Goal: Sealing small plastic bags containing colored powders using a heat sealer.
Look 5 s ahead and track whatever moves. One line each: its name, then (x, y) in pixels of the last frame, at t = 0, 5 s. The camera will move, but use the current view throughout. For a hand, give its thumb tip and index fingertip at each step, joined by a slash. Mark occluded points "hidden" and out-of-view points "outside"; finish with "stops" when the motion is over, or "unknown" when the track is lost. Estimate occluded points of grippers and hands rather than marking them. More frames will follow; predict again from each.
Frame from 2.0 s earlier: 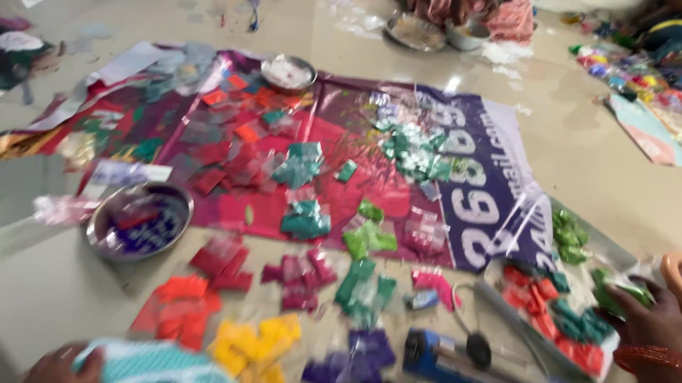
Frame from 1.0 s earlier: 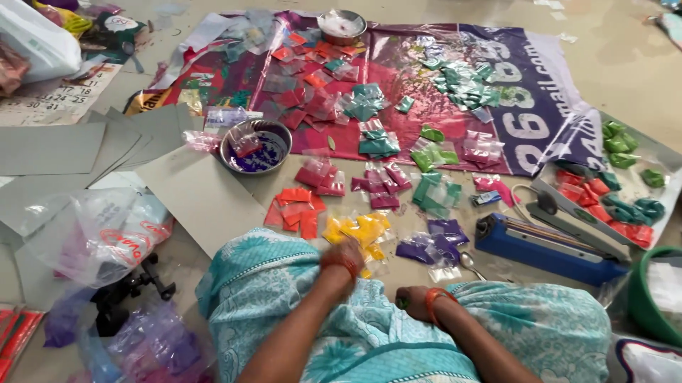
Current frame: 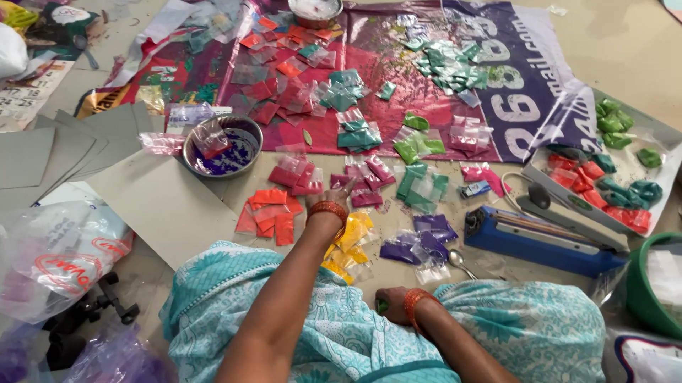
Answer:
small bag of light green powder: (382, 305) (402, 263)
right hand: (378, 317)/(380, 305) (544, 295)/(545, 285)

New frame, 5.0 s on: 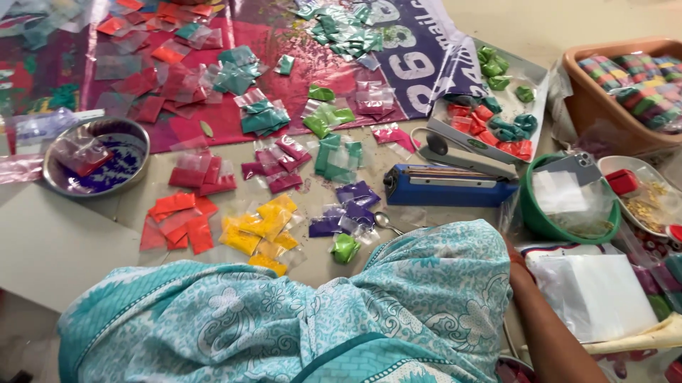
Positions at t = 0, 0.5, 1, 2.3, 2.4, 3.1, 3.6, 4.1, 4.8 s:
small bag of light green powder: (344, 248) (344, 248) (344, 248) (303, 238) (303, 238) (303, 246) (304, 251) stops
right hand: (478, 242)/(478, 233) (486, 234)/(488, 233) (482, 189)/(482, 190) (318, 234)/(317, 230) (317, 236)/(314, 233) (312, 243)/(311, 234) (313, 245)/(311, 237) (318, 234)/(316, 233) (314, 241)/(314, 234)

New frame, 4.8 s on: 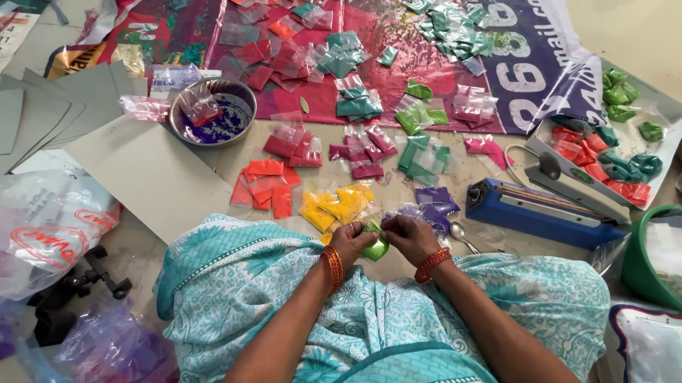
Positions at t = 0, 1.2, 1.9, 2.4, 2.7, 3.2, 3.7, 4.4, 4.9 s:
small bag of light green powder: (374, 242) (372, 243) (372, 237) (380, 219) (380, 221) (387, 222) (382, 235) (387, 244) (390, 242)
left hand: (375, 234)/(377, 231) (376, 235)/(377, 234) (370, 230)/(370, 224) (371, 228)/(376, 223) (369, 229)/(375, 223) (379, 241)/(383, 229) (382, 247)/(374, 224) (387, 253)/(382, 242) (389, 253)/(382, 244)
right hand: (382, 235)/(383, 228) (384, 232)/(385, 231) (381, 235)/(383, 228) (377, 238)/(380, 229) (381, 234)/(378, 228) (386, 231)/(384, 230) (385, 238)/(386, 241) (390, 247)/(396, 245) (395, 246)/(401, 244)

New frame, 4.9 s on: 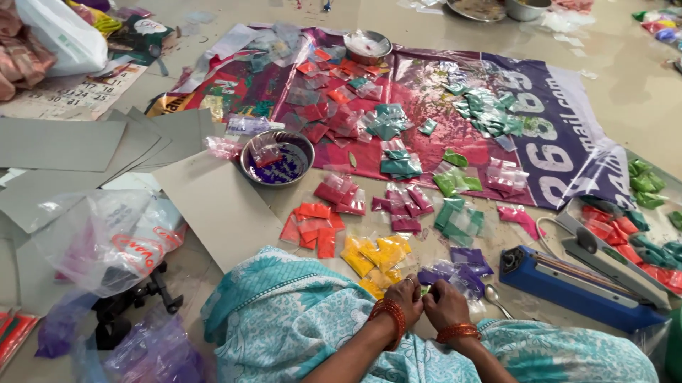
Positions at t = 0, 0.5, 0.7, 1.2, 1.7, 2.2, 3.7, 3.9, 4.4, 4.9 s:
left hand: (422, 300)/(415, 291) (421, 282)/(417, 291) (414, 284)/(411, 294) (411, 280)/(411, 290) (410, 284)/(405, 287) (418, 273)/(414, 277) (419, 289)/(416, 281) (418, 290)/(409, 284) (406, 289)/(404, 291) (411, 277)/(405, 285)
right hand: (428, 294)/(434, 293) (419, 302)/(420, 289) (419, 303)/(423, 293) (453, 273)/(456, 274) (564, 292)/(563, 289) (431, 292)/(425, 276) (427, 293)/(431, 288) (427, 292)/(430, 286) (424, 292)/(425, 283) (416, 292)/(414, 284)

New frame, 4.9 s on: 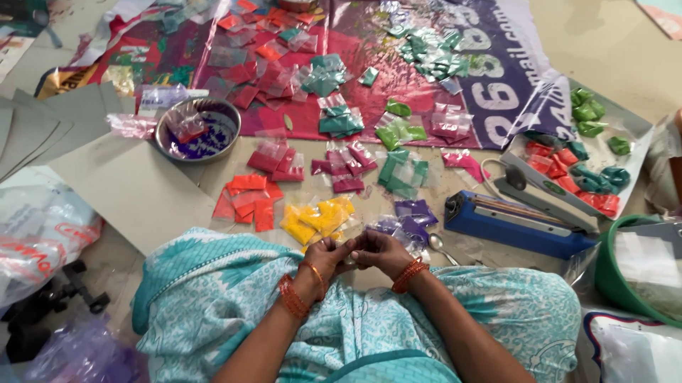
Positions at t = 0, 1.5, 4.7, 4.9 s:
left hand: (349, 242)/(345, 250) (360, 244)/(357, 239) unknown
right hand: (355, 256)/(354, 248) (373, 269)/(361, 256) outside (654, 213)/(654, 222)

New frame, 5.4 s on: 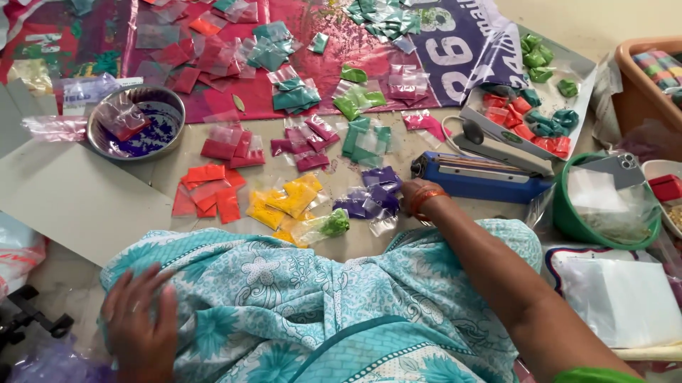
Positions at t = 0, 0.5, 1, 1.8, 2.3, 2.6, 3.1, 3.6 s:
small bag of light green powder: (332, 223) (332, 223) (326, 221) (335, 211) (336, 212) (341, 215) (352, 238) (356, 228)
small metal spoon: (410, 205) (400, 208) (397, 200) (402, 193) (399, 167) (358, 211) hidden hidden
left hand: (170, 290)/(167, 274) (288, 230)/(294, 212) (315, 204)/(306, 202) (333, 205)/(325, 209) (332, 206)/(324, 210) (333, 204)/(326, 209) (348, 221)/(346, 223) (179, 289)/(164, 257)
right hand: (407, 208)/(411, 200) (406, 212)/(416, 206) (411, 212)/(412, 207) (412, 211)/(416, 206) (411, 188)/(406, 177) (377, 210)/(370, 205) (357, 229)/(356, 226) (460, 213)/(465, 192)

